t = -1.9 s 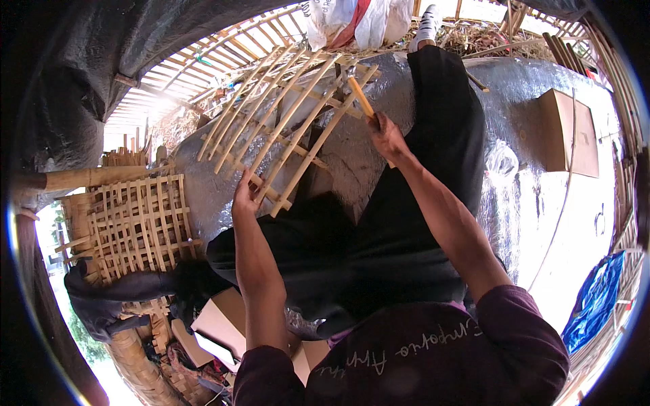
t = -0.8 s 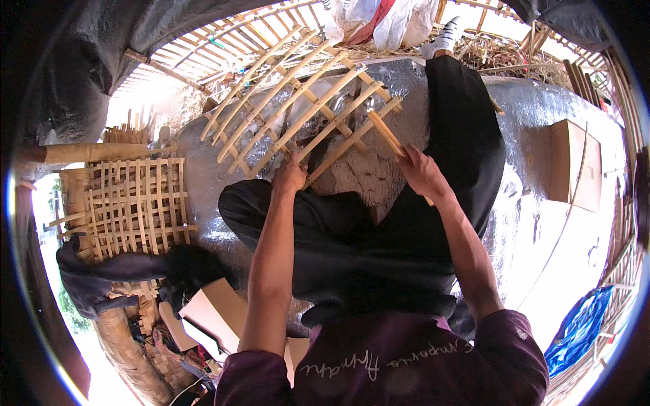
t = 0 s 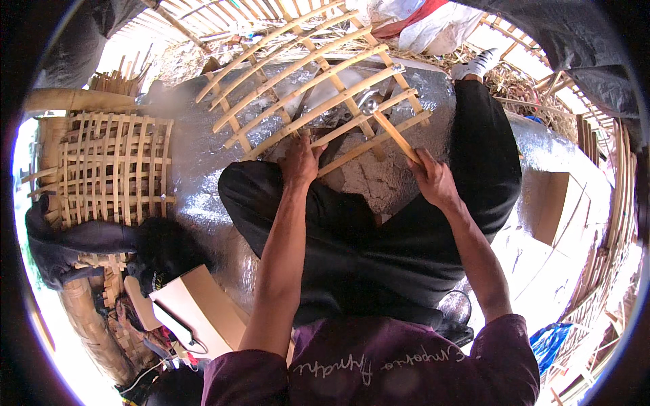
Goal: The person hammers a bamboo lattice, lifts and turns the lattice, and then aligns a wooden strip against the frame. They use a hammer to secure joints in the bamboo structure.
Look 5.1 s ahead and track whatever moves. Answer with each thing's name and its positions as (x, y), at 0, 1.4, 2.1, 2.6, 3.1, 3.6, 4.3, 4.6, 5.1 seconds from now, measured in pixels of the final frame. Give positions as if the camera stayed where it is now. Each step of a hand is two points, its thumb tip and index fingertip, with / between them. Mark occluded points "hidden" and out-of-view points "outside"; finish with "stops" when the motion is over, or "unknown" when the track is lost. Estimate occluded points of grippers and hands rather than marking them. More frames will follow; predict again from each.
bamboo lattice frame: (310, 86) (299, 87) (297, 88) (294, 88) (299, 94) (289, 90) stops
hammer with wooden handle: (400, 140) (389, 122) (386, 121) (389, 109) (393, 116) (394, 110) (392, 115) (382, 119) (385, 110)
left hand: (323, 145)/(306, 133) (313, 125)/(306, 133) (313, 126)/(307, 135) (314, 123)/(307, 131) stops
right hand: (412, 164)/(415, 151) (410, 137)/(410, 122) (406, 144)/(411, 134) (403, 132)/(412, 129) (407, 133)/(419, 130) (404, 132)/(416, 131) (405, 136)/(416, 133) (395, 134)/(405, 132) (397, 127)/(407, 127)

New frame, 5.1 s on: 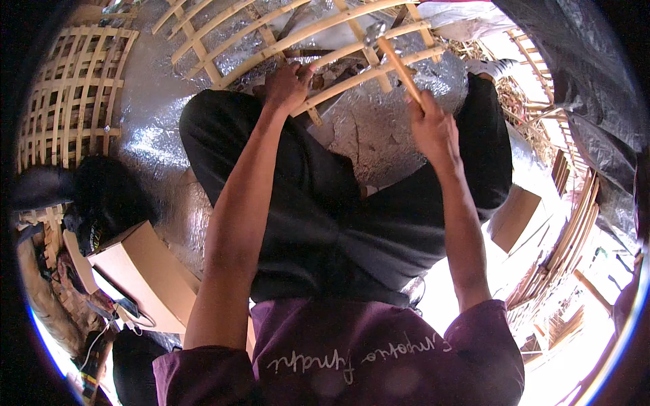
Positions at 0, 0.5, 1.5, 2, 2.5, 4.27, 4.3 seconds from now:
bamboo lattice frame: (295, 23) (293, 29) (297, 17) (307, 11) (320, 15) (368, 28) (368, 29)
hammer with wooden handle: (404, 77) (420, 86) (435, 111) (440, 129) (437, 130) (398, 118) (399, 118)
left hand: (314, 67)/(298, 69) (315, 66)/(295, 66) (317, 68)/(298, 69) (308, 64)/(289, 60) (319, 70)/(303, 64) (357, 91)/(342, 82) (357, 90)/(343, 80)
right hand: (412, 100)/(420, 103) (429, 116)/(438, 116) (430, 132)/(425, 142) (434, 139)/(424, 148) (433, 139)/(422, 149) (400, 138)/(395, 143) (399, 138)/(395, 143)

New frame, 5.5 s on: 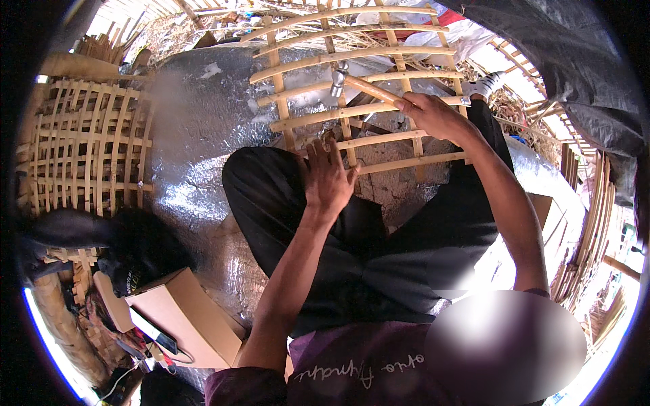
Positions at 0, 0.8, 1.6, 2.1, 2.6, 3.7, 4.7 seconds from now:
bamboo lattice frame: (364, 81) (362, 84) (360, 85) (363, 86) (359, 87) (366, 85) (383, 92)
hammer with wooden handle: (384, 95) (383, 98) (377, 67) (383, 92) (380, 115) (417, 129) (395, 152)
left hand: (356, 166)/(327, 138) (350, 174)/(341, 147) (352, 173)/(339, 146) (353, 172)/(341, 146) (352, 173)/(341, 147) (359, 176)/(339, 133) (364, 180)/(352, 137)
right hand: (397, 105)/(404, 111) (400, 105)/(414, 108) (401, 84)/(408, 87) (406, 104)/(409, 97) (403, 128)/(408, 122) (425, 158)/(430, 158) (405, 175)/(412, 165)

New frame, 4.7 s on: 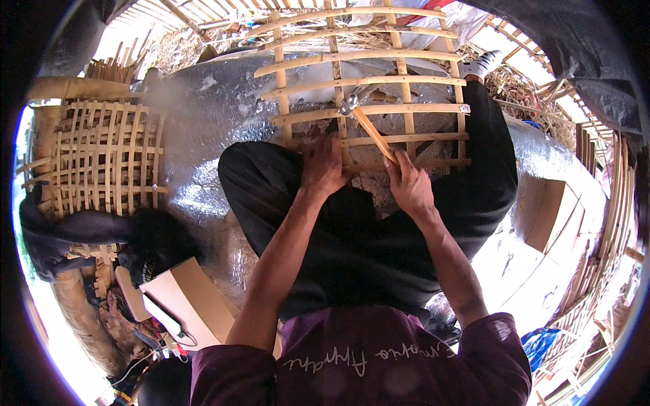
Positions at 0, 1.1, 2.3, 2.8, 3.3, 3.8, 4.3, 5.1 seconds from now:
bamboo lattice frame: (365, 83) (359, 86) (358, 80) (333, 96) (337, 95) (336, 96) stops
hammer with wooden handle: (378, 140) (378, 126) (429, 115) (419, 116) (408, 124) (414, 101) (400, 88) (402, 68)
left hand: (355, 171)/(338, 130) (355, 173)/(342, 129) (347, 170)/(343, 129) (322, 187)/(316, 149) (325, 179)/(320, 155) (348, 108)/(343, 98) stops
right hand: (390, 162)/(397, 152) (387, 151)/(393, 139) (427, 140)/(421, 145) (419, 140)/(413, 144) (409, 149)/(411, 149) (425, 125)/(425, 120) (418, 96)/(419, 97) (418, 74)/(423, 73)

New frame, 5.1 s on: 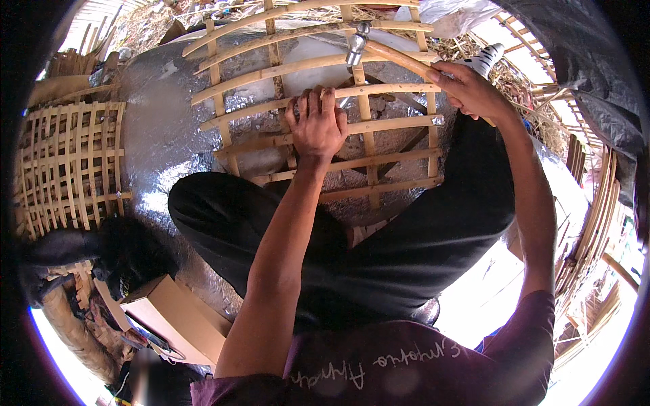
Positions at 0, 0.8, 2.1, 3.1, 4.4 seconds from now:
bamboo lattice frame: (319, 93) (324, 95) (320, 94) (323, 93) (328, 78)
hammer with wooden handle: (408, 63) (411, 76) (426, 72) (405, 91) (480, 162)
left hand: (337, 107)/(329, 89) (341, 107)/(333, 90) (340, 106)/(330, 86) (342, 106)/(332, 88) (339, 96)/(323, 75)
right hand: (429, 75)/(432, 71) (438, 76)/(438, 72) (439, 109)/(439, 89) (428, 113)/(429, 93) (465, 177)/(457, 165)

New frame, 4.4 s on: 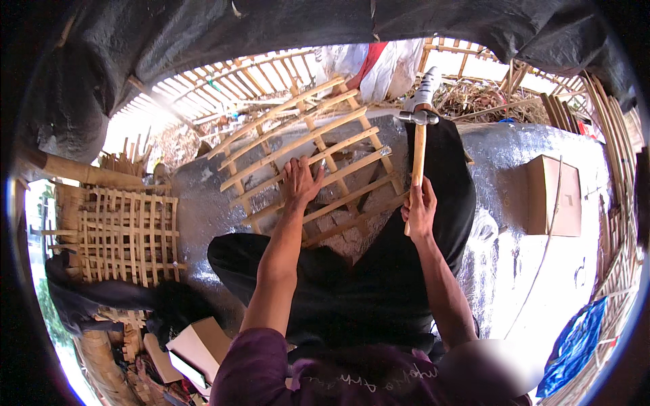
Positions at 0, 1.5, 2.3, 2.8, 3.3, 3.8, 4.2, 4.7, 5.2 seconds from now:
bamboo lattice frame: (308, 160) (137, 98) (184, 139) (190, 133) (191, 142) (212, 155) (232, 176) (253, 145) (283, 132)
hammer with wooden handle: (418, 164) (434, 168) (360, 175) (342, 210) (343, 211) (326, 209) (326, 209) (326, 209) hidden
left hand: (319, 170)/(305, 160) (148, 71)/(155, 57) (166, 256)/(176, 241) (166, 263)/(178, 248) (166, 268)/(179, 252) (171, 274)/(186, 258) (217, 167)/(246, 160) (184, 193)/(198, 188) (223, 251)/(216, 248)
right hand: (415, 183)/(409, 179) (423, 175)/(415, 176) (376, 198)/(376, 178) (353, 216)/(350, 204) (358, 200)/(361, 196) (375, 190)/(370, 194) (357, 205)/(361, 206) (369, 195)/(372, 200) (359, 167)/(365, 176)

